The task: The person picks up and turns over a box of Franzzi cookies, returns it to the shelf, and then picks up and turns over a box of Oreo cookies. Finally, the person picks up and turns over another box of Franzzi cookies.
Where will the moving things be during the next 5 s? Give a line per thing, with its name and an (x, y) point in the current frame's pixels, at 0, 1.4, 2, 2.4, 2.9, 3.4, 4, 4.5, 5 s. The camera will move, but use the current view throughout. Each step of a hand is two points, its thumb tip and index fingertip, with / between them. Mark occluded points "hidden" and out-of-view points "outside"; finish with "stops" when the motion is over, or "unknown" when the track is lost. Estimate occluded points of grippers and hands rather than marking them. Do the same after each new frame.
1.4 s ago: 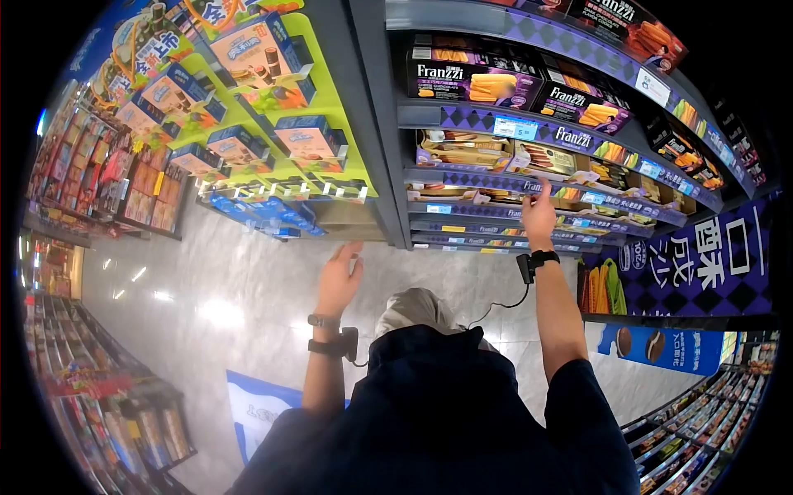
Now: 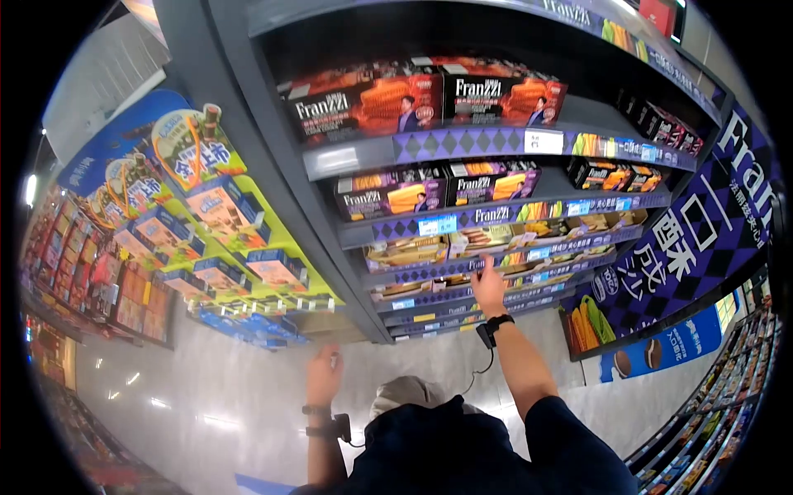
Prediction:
black and yellow Franzzi cookie box: (644, 179) (644, 179) (644, 179) (644, 179) (640, 177) (628, 176) stops
left hand: (338, 354)/(337, 344) (357, 304)/(356, 295) (501, 267)/(505, 254) (460, 281)/(462, 266) (565, 244)/(570, 230) (619, 176)/(605, 147) (614, 178)/(598, 151) (608, 182)/(588, 153) (610, 182)/(587, 151)
right hand: (474, 270)/(482, 252) (518, 285)/(516, 272) (565, 226)/(567, 219) (576, 228)/(571, 221) (643, 183)/(648, 161) (636, 187)/(631, 154) (635, 189)/(627, 158) (633, 187)/(626, 155) (628, 186)/(624, 153)

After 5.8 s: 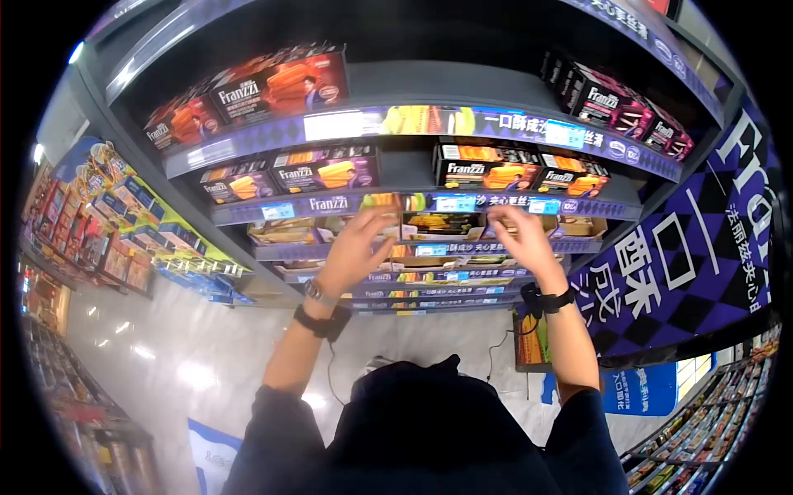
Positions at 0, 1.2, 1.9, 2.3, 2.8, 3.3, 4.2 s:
left hand: (391, 238)/(393, 219) (277, 295)/(281, 286) (273, 315)/(276, 305) (292, 337)/(296, 327) (295, 360)/(298, 348) (271, 362)/(270, 348) (221, 308)/(221, 296)
right hand: (495, 223)/(492, 208) (384, 301)/(384, 291) (439, 283)/(387, 274) (406, 338)/(410, 322) (421, 362)/(430, 344) (398, 344)/(401, 330) (362, 298)/(363, 289)

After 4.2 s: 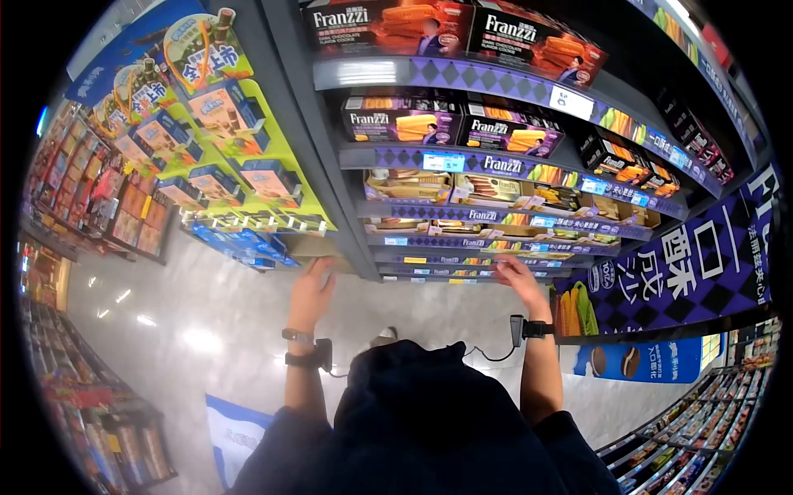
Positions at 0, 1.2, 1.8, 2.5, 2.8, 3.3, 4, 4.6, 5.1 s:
pink and blue Oreo box: (269, 181) (269, 181) (269, 181) (270, 184) (263, 187) (291, 213) (298, 225) (293, 224) (267, 229)
left hand: (333, 272)/(332, 257) (304, 262)/(304, 252) (249, 200)/(242, 180) (257, 202)/(243, 183) (248, 203)/(230, 182) (264, 226)/(253, 206) (274, 236)/(271, 235) (266, 238)/(267, 233) (271, 247)/(254, 221)
right hand: (500, 261)/(494, 254) (457, 244)/(455, 236) (301, 214)/(301, 184) (285, 207)/(284, 172) (280, 206)/(277, 171) (293, 208)/(279, 187) (292, 236)/(292, 227) (286, 233)/(287, 224) (277, 238)/(275, 222)

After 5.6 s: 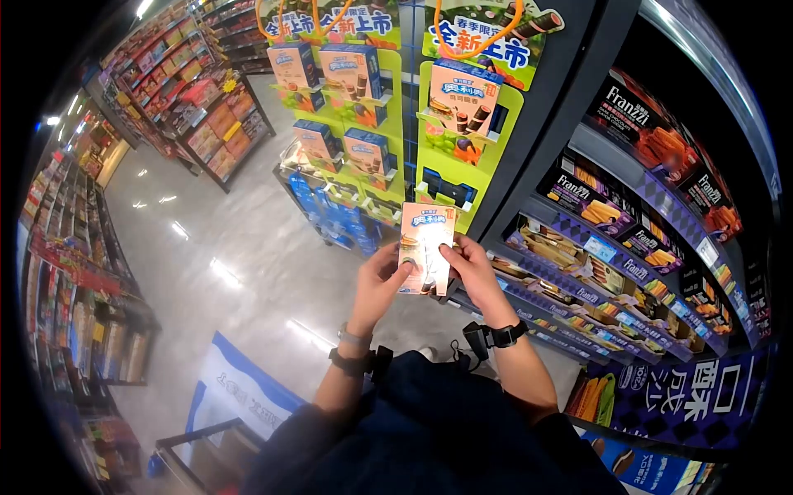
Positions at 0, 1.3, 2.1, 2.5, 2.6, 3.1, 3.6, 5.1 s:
pink and blue Oreo box: (425, 249) (432, 234) (455, 182) (449, 192) (443, 201) (438, 176) (444, 189) (442, 186)
left hand: (409, 262)/(406, 240) (408, 246)/(404, 227) (425, 187)/(429, 158) (418, 194)/(419, 171) (415, 201)/(417, 178) (424, 192)/(416, 154) (429, 198)/(423, 159) (454, 260)/(462, 230)
right hand: (441, 244)/(436, 234) (444, 240)/(446, 224) (470, 193)/(479, 174) (465, 204)/(473, 184) (463, 211)/(470, 189) (455, 189)/(467, 174) (465, 198)/(475, 173) (540, 308)/(542, 297)

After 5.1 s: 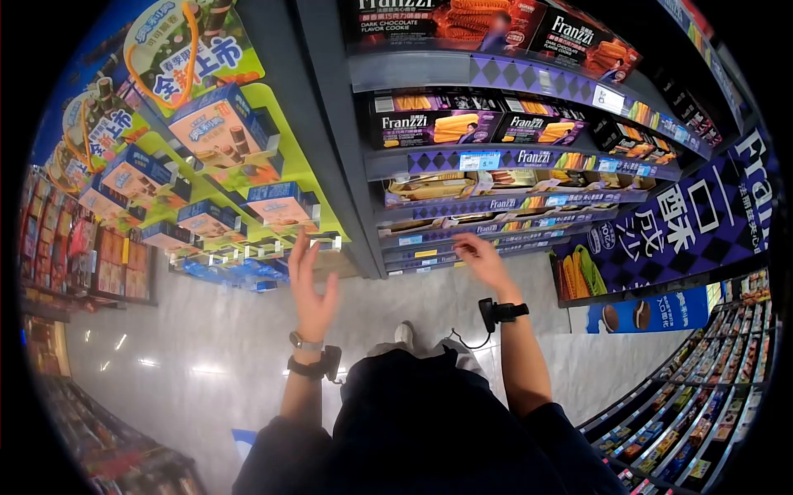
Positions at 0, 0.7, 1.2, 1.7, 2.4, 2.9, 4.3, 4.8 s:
left hand: (332, 270)/(318, 239) (306, 315)/(301, 298) (299, 312)/(298, 297) (279, 316)/(275, 300) (280, 304)/(276, 288) (305, 294)/(305, 279) (311, 311)/(305, 287) (304, 315)/(300, 296)
right hand: (457, 249)/(453, 236) (450, 236)/(460, 205) (445, 230)/(459, 198) (452, 214)/(453, 194) (472, 185)/(481, 154) (468, 184)/(481, 153) (517, 192)/(529, 162) (504, 185)/(510, 158)

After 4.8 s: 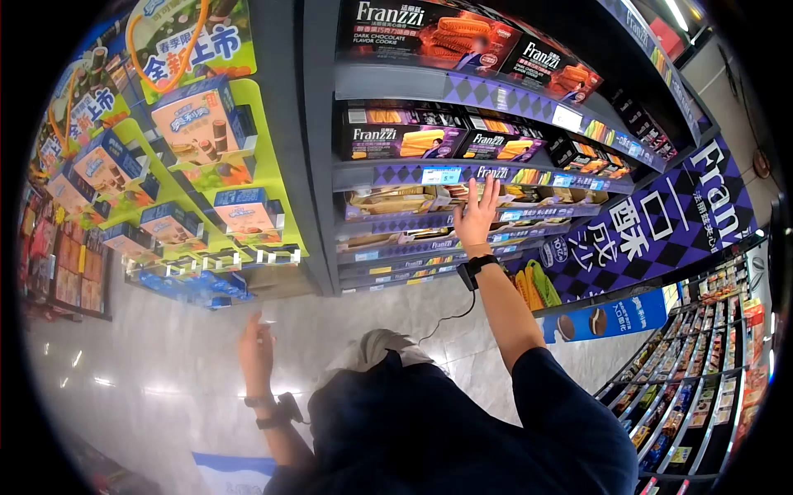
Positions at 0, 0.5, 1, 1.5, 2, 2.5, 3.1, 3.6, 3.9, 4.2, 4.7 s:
left hand: (264, 329)/(260, 308) (289, 311)/(289, 294) (301, 299)/(301, 279) (304, 303)/(304, 286) (325, 287)/(327, 271) (316, 256)/(326, 243) (461, 114)/(483, 102) (560, 53)/(526, 14) (557, 62)/(527, 18) (567, 36)/(529, 5) (563, 43)/(518, 18)
right hand: (462, 199)/(469, 174) (459, 204)/(470, 175) (465, 202)/(474, 174) (461, 196)/(468, 174) (462, 198)/(466, 176) (484, 206)/(489, 177) (614, 123)/(623, 105) (589, 88)/(571, 47) (588, 94)/(569, 47) (586, 90)/(565, 52) (588, 92)/(565, 55)

